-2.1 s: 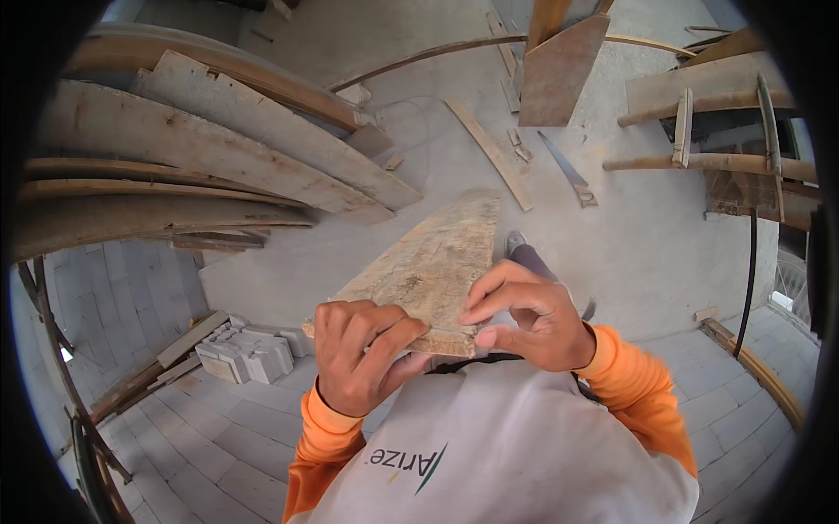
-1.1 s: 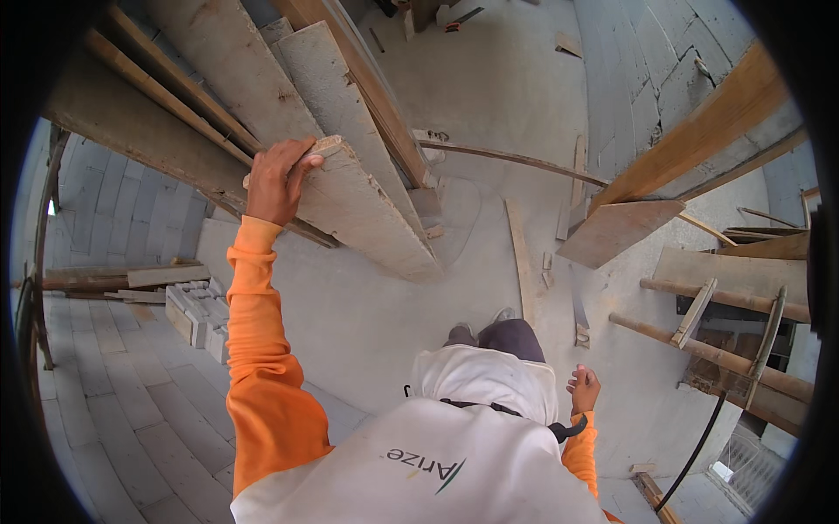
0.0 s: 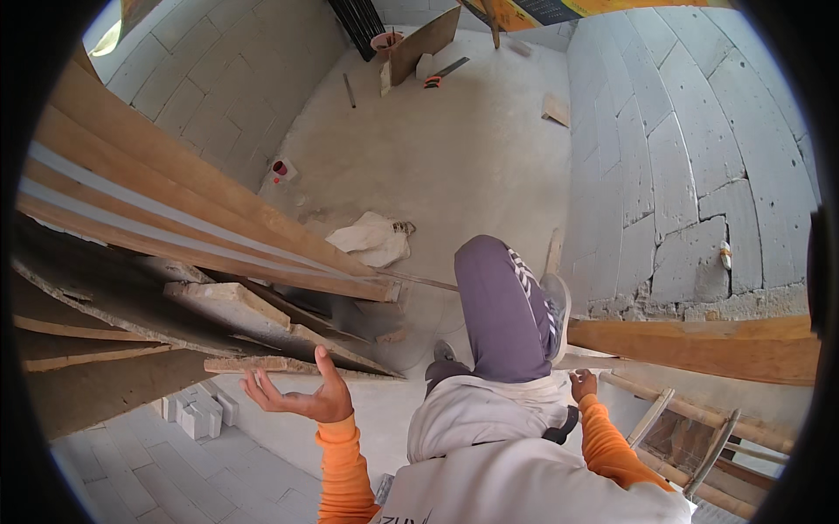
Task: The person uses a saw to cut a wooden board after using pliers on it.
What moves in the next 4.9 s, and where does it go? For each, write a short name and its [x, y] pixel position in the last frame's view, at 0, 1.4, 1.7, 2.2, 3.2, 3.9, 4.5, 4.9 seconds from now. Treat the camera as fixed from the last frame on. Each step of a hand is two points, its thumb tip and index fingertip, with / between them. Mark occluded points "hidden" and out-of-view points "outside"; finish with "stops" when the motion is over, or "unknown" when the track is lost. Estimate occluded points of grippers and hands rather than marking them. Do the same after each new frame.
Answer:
orange-handled pliers: hidden hidden hidden hidden hidden [365, 17] [369, 56] [388, 101]
left hand: [314, 348]/[257, 367] [280, 199]/[266, 177] [293, 168]/[271, 163] [333, 116]/[316, 117] [407, 76]/[406, 80] [419, 71]/[415, 81] [389, 61]/[379, 77] [390, 87]/[381, 102]
right hand: [570, 375]/[576, 372] [546, 166]/[548, 169] [505, 138]/[508, 142] [432, 47]/[434, 49] [386, 51]/[387, 51] [369, 10]/[369, 12] [341, 41]/[343, 44] [360, 82]/[363, 88]

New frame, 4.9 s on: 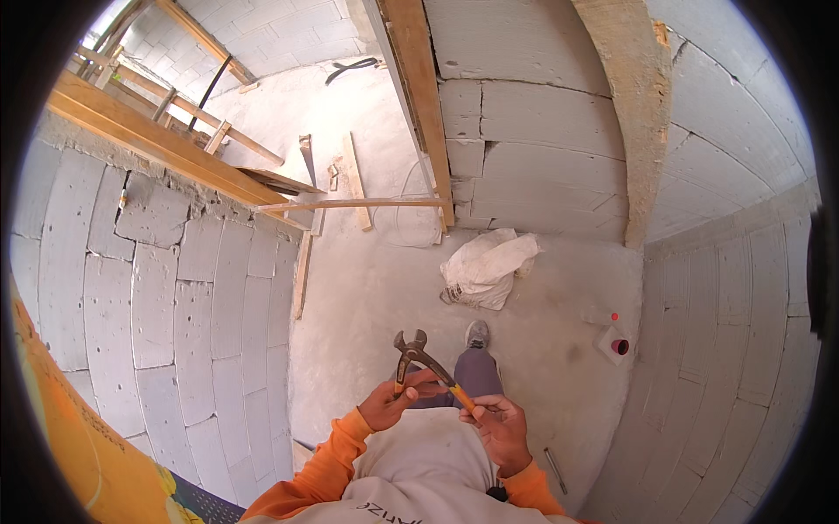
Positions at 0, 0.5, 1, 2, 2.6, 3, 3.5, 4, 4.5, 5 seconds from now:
weathered wooden board: hidden [426, 50] [426, 50] [426, 50] [426, 50] [426, 50] [428, 70] outside outside outside
orange-handled pliers: [426, 368] [328, 264] [232, 185] [405, 116] [405, 126] [373, 135] [322, 71] outside outside outside
left hand: [420, 387]/[441, 372] [327, 273]/[347, 260] [217, 184]/[246, 167] [266, 63]/[275, 68] [348, 7]/[354, 10] outside [398, 2]/[407, 7] outside outside outside
right hand: [481, 408]/[476, 400] [346, 292]/[338, 258] [244, 203]/[243, 174] [396, 120]/[402, 129] [394, 130]/[397, 135] [356, 130]/[355, 137] [318, 62]/[320, 71] outside/[304, 1] outside outside

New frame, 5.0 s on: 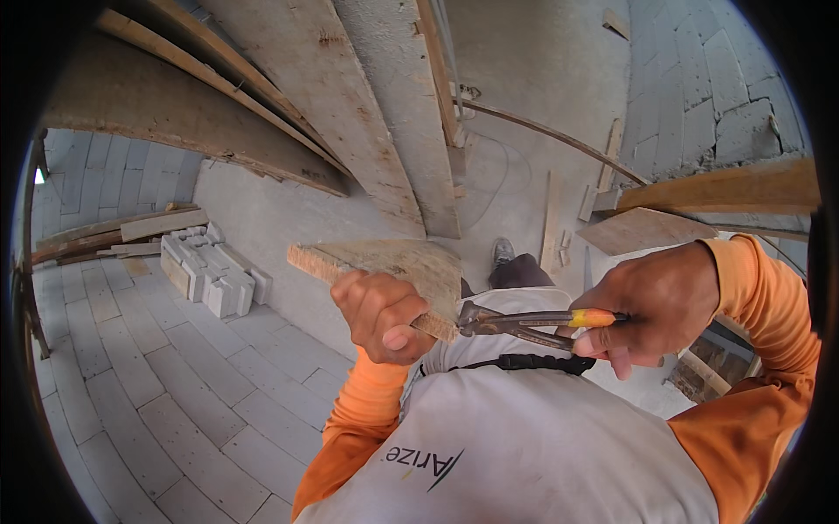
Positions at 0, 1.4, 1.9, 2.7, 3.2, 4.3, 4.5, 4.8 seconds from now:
weathered wooden board: [397, 269] [383, 265] [402, 199] [415, 169] [383, 168] [337, 209] [337, 219] [345, 224]
orange-handled pliers: [531, 325] [485, 306] [507, 248] [453, 278] [435, 289] [518, 292] [541, 298] [548, 344]
left hand: [394, 333]/[420, 301] [340, 285]/[381, 274] [438, 167]/[408, 169] [458, 73]/[407, 75] [399, 69]/[356, 70] [281, 128]/[266, 133] [260, 147]/[251, 152] [245, 149]/[244, 154]
right hand: [580, 348]/[613, 357] [508, 308]/[515, 299] [526, 270]/[541, 272] [355, 288]/[354, 284] [447, 299]/[451, 299] [529, 304]/[530, 308] [541, 315]/[545, 319] [541, 354]/[539, 361]

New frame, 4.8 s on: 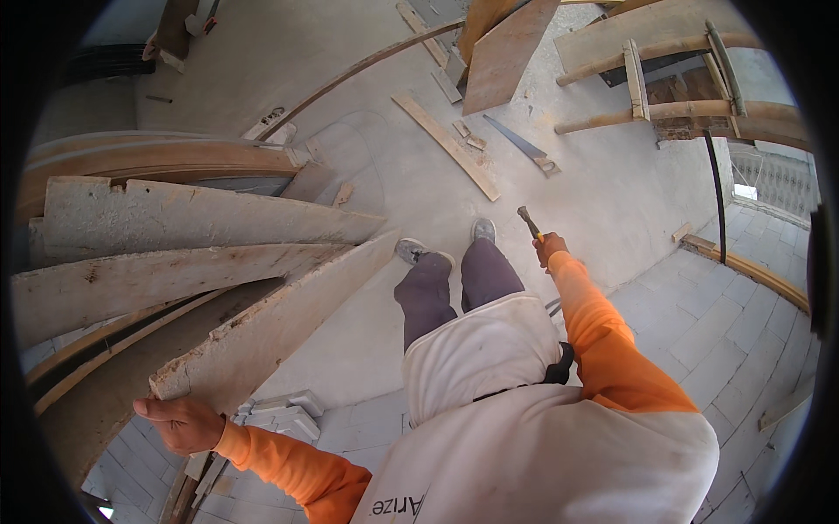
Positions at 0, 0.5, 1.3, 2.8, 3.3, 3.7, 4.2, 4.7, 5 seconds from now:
weathered wooden board: [278, 324] [338, 292] [551, 111] [568, 115] [553, 132] [531, 156] [479, 213] [465, 231] [469, 215]
orange-handled pliers: [532, 227] [606, 244] [582, 224] [558, 212] stops
hand saw with wooden handle: [526, 147] [526, 147] [526, 147] [526, 147] [518, 152] [532, 153] [585, 187] [616, 182] [618, 196]
left hand: [137, 395]/[149, 386] [146, 432]/[145, 395] [578, 73]/[558, 72] [578, 75]/[561, 77] unknown
right hand: [533, 244]/[539, 249] [602, 249]/[599, 255] [577, 233]/[577, 240] [537, 146]/[528, 143] [540, 179]/[542, 177] [550, 169]/[551, 173] [592, 192]/[597, 195] [662, 295]/[659, 267] [655, 355]/[660, 315]

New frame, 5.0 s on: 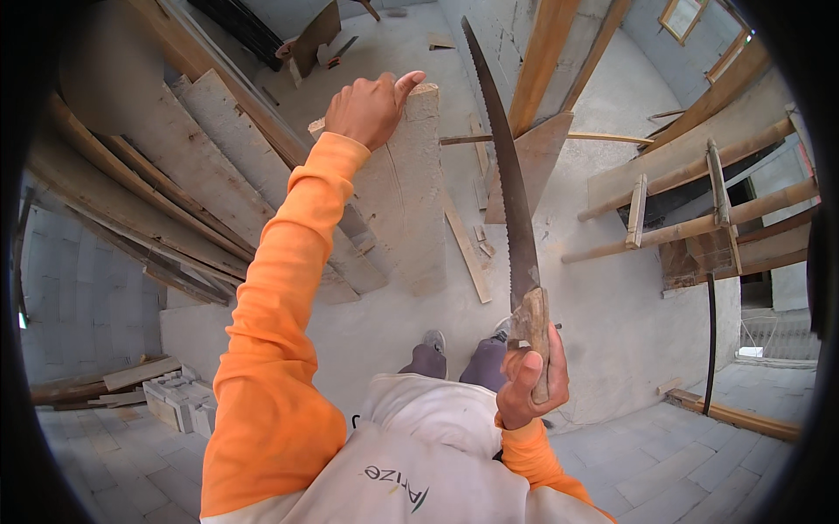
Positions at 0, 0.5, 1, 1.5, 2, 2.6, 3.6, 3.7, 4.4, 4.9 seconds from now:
hand saw with wooden handle: [519, 223] [459, 227] [454, 233] [448, 230] [452, 237] [451, 238] [442, 205] [445, 205] [456, 214] [450, 225]
left hand: [417, 80]/[384, 101] [389, 121]/[383, 98] [393, 118]/[392, 93] [390, 112]/[389, 88] [388, 111]/[386, 88] [384, 108]/[383, 84] [389, 127]/[377, 84] [390, 128]/[378, 85] stops
right hand: [531, 354]/[545, 322] [477, 327]/[496, 299] [473, 325]/[493, 297] [466, 322]/[487, 294] [470, 324]/[491, 296] [468, 323]/[487, 293] [466, 294]/[483, 261] [467, 295]/[485, 262] [480, 306]/[499, 277] [475, 315]/[494, 284]

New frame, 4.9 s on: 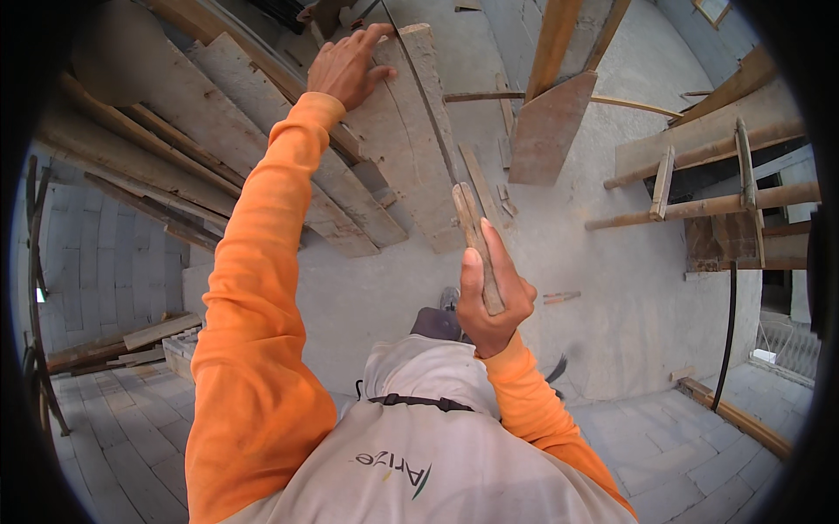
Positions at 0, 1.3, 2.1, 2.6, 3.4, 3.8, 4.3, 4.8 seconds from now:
weathered wooden board: [406, 141] [405, 145] [403, 140] [404, 139] [401, 148] [399, 133] [389, 117] [387, 116]
hand saw with wooden handle: [447, 160] [443, 119] [437, 107] [425, 91] [432, 104] [413, 76] [398, 63] [389, 41]
left hand: [393, 68]/[385, 32] [391, 71]/[383, 33] [392, 68]/[375, 36] [387, 67]/[371, 34] [371, 66]/[358, 35] [378, 64]/[360, 30] [372, 56]/[355, 25] [372, 56]/[354, 25]
right hand: [469, 252]/[488, 220] [467, 208]/[483, 175] [471, 195]/[484, 161] [453, 163]/[468, 135] [464, 154]/[472, 133] [440, 124]/[449, 106] [422, 107]/[431, 90] [415, 85]/[421, 70]

